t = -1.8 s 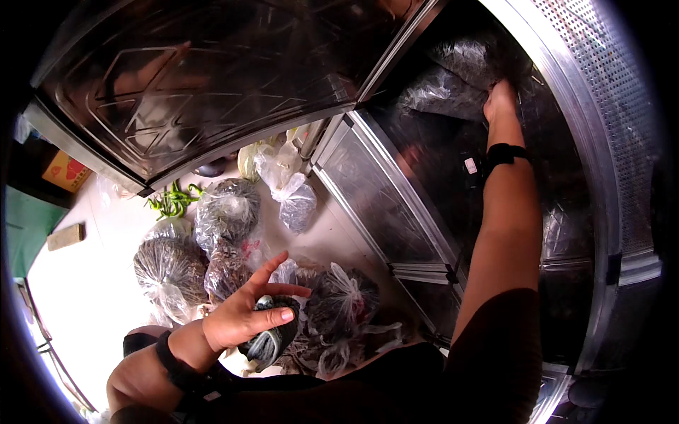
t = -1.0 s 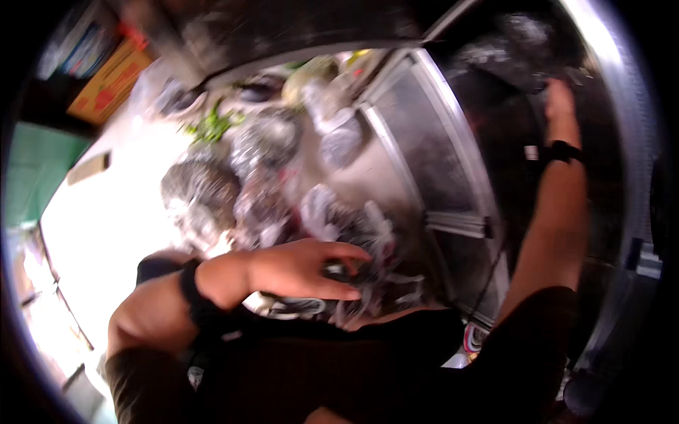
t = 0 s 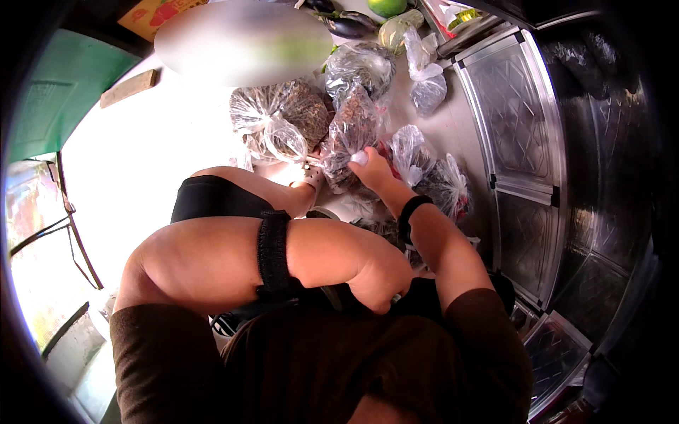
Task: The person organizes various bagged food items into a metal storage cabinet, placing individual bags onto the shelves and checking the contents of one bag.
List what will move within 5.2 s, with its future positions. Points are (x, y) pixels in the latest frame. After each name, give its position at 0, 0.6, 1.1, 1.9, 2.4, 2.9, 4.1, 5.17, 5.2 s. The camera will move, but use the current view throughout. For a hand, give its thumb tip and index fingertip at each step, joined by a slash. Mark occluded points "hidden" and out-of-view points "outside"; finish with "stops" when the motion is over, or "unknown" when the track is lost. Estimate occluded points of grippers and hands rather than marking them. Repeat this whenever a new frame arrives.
grey-green striped cloth: (337, 297) (382, 267) (413, 257) (416, 228) (414, 218) (408, 216) (366, 129) (378, 188) (382, 197)
clear bag of reddish-brown dried food: (350, 138) (460, 148) (512, 259) (489, 161) (488, 160) (482, 156) (341, 243) stops
red-printed clear bag of tan dried food: (408, 159) (408, 159) hidden hidden hidden hidden (388, 178) (468, 196) (470, 200)
left hand: (382, 308)/(385, 297) (407, 280)/(398, 261) (469, 232)/(482, 196) (469, 231)/(474, 165) (461, 215)/(467, 151) (463, 208)/(457, 153) (370, 64)/(378, 74) (421, 150)/(410, 156) (428, 154)/(418, 167)
right hand: (347, 166)/(365, 148) (556, 152)/(527, 127) (630, 218)/(608, 164) (520, 212)/(493, 185) (519, 207)/(499, 178) (508, 195)/(490, 171) (382, 179)/(413, 171) (525, 191)/(514, 165) (531, 197)/(517, 168)

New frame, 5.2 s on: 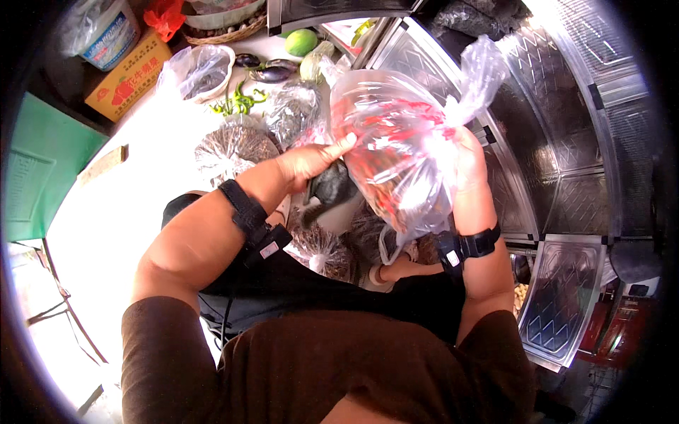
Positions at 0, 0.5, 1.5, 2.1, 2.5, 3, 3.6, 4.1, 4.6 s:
grey-green striped cloth: (332, 185) (348, 191) (377, 172) (395, 154) (396, 181) (348, 250) (287, 257) (297, 254) (343, 227)
red-printed clear bag of tan dried food: (395, 151) (429, 167) (492, 70) (505, 62) (497, 58) stops
large round clear bag of brown dried strips: (234, 152) (234, 152) (234, 152) (234, 152) (234, 152) (234, 152) (233, 155) (280, 137) (518, 131)
left hand: (351, 134)/(356, 155) (371, 143)/(374, 161) (405, 149)/(396, 148) (412, 142)/(401, 140) (411, 191)/(406, 174) (368, 258)/(371, 259) (311, 268)/(311, 273) (308, 271)/(315, 274) (345, 244)/(352, 249)
right hand: (448, 130)/(427, 115) (470, 144)/(460, 129) (499, 84)/(527, 82) (497, 78)/(511, 63) (491, 82)/(505, 72) (333, 149)/(325, 135) (244, 183)/(234, 161) (302, 123)/(302, 117) (545, 125)/(539, 123)

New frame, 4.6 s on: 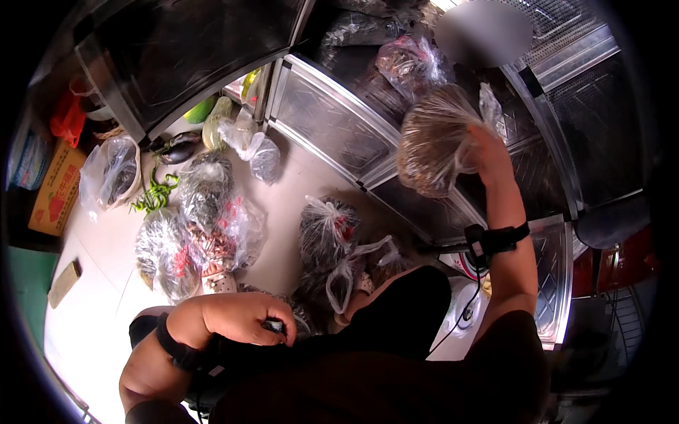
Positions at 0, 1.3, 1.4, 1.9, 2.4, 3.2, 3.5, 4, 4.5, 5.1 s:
grey-green striped cloth: (276, 326) (304, 290) (306, 290) (311, 288) (314, 277) (317, 319) (297, 340) (257, 337) (260, 324) (299, 327)
red-printed clear bag of tan dried food: (412, 66) (462, 64) (473, 74) (465, 100) (423, 65) (404, 59) stops
large round clear bag of brown dried strips: (440, 141) (446, 112) (446, 112) (446, 112) (430, 86) hidden hidden hidden hidden hidden
clear bag of grey-green dried leaves: (206, 188) (206, 188) (206, 188) (206, 188) (206, 188) (206, 188) (206, 188) (206, 182) (222, 182) (322, 143)
left hand: (283, 342)/(291, 342) (310, 300)/(314, 301) (309, 300)/(314, 302) (315, 296)/(320, 297) (320, 290)/(327, 290) (321, 332)/(324, 328) (296, 351)/(301, 345) (251, 347)/(257, 340) (252, 336)/(263, 322) (297, 337)/(301, 331)
right hand: (470, 127)/(462, 124) (493, 56)/(499, 55) (488, 80)/(495, 76) (503, 123)/(504, 130) (437, 89)/(436, 89) (449, 114)/(434, 105) (277, 200)/(260, 182) (203, 199)/(242, 181) (233, 187)/(237, 183) (310, 188)/(296, 185)

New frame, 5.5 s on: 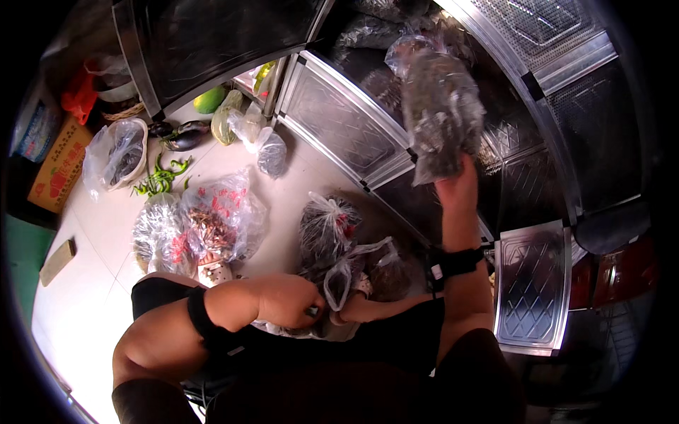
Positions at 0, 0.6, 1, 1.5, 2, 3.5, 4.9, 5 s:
grey-green striped cloth: (313, 312) (309, 297) (310, 299) hidden hidden (282, 357) (295, 319) (296, 314)
clear bag of grey-green dried leaves: (442, 114) (445, 39) hidden hidden hidden hidden hidden hidden
red-marked clear bag of black dried food: (330, 224) (330, 224) (330, 224) (330, 224) (330, 224) (329, 224) (477, 148) (479, 144)
left hand: (310, 321)/(313, 318) (309, 305)/(315, 301) (306, 306)/(312, 299) (298, 338)/(305, 328) (271, 348)/(277, 342) (274, 359)/(281, 352) (288, 325)/(286, 321) (291, 321)/(289, 318)
right hand: (459, 150)/(449, 137) (458, 35)/(466, 41) (443, 36)/(455, 42) (311, 178)/(310, 171) (273, 185)/(282, 178) (329, 220)/(344, 215) (498, 140)/(498, 141) (499, 136)/(499, 138)

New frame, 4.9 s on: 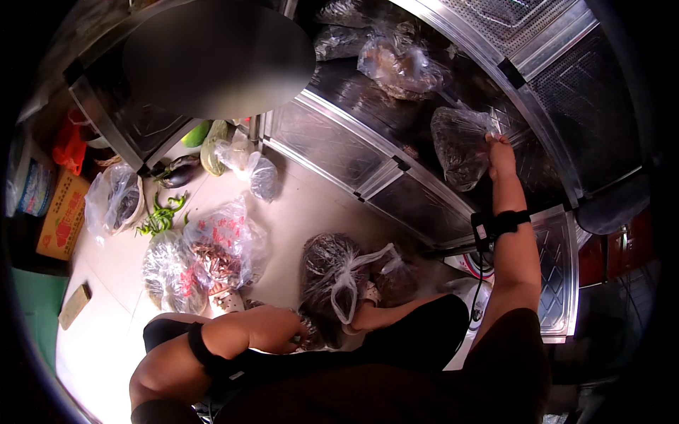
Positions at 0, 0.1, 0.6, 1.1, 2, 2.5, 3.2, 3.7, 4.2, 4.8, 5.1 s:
grey-green striped cloth: (300, 339) (301, 334) (302, 335) (301, 331) (261, 302) (256, 308) (270, 307) (269, 305) (256, 300) (270, 304) (267, 308)
red-marked clear bag of black dried food: (463, 144) (465, 139) (435, 123) (442, 123) stops
clear handled bag of dark dried strips: (332, 273) (332, 273) (332, 273) (332, 273) (328, 272) (323, 262) (289, 247) (287, 290) (270, 297) (299, 304) (276, 302)
left hand: (294, 345)/(293, 341) (296, 342)/(295, 339) (298, 342)/(304, 338) (294, 338)/(299, 333) (269, 308)/(265, 303) (273, 302)/(267, 295) (296, 289)/(298, 250) (281, 279)/(277, 259) (264, 279)/(259, 274) (279, 283)/(276, 278) (279, 289)/(278, 286)
right hand: (485, 131)/(485, 131) (486, 125)/(486, 127) (451, 106)/(458, 110) (396, 210)/(390, 203) (340, 275)/(355, 263) (363, 244)/(353, 232) (372, 206)/(362, 188) (311, 265)/(299, 248) (302, 295)/(304, 286) (311, 274)/(312, 271) (307, 290)/(296, 275)

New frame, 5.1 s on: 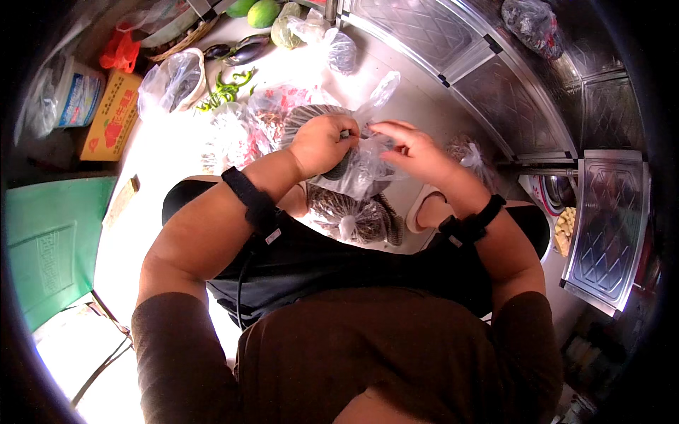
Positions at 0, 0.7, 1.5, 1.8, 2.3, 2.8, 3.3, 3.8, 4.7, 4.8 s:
grey-green striped cloth: (337, 164) (340, 160) (324, 167) (332, 166) (344, 165) (342, 154) (310, 142) (257, 175) (260, 184) (267, 186)
clear handled bag of dark dried strips: (350, 152) (377, 167) (360, 160) (359, 161) (374, 170) (357, 166) (356, 143) (275, 162) (275, 171) (271, 172)
left hand: (354, 143)/(353, 140) (357, 140)/(359, 128) (337, 150)/(334, 145) (341, 146)/(339, 141) (360, 162)/(358, 134) (345, 158)/(343, 150) (324, 115)/(317, 110) (252, 137)/(248, 132) (248, 171)/(239, 157) (257, 169)/(242, 154)
right hand: (386, 151)/(376, 130) (377, 151)/(379, 150) (392, 152)/(391, 149) (379, 154)/(379, 149) (371, 149)/(370, 151) (377, 161)/(377, 156) (351, 106)/(346, 83) (290, 118)/(279, 109) (311, 127)/(314, 123) (304, 133)/(308, 130)

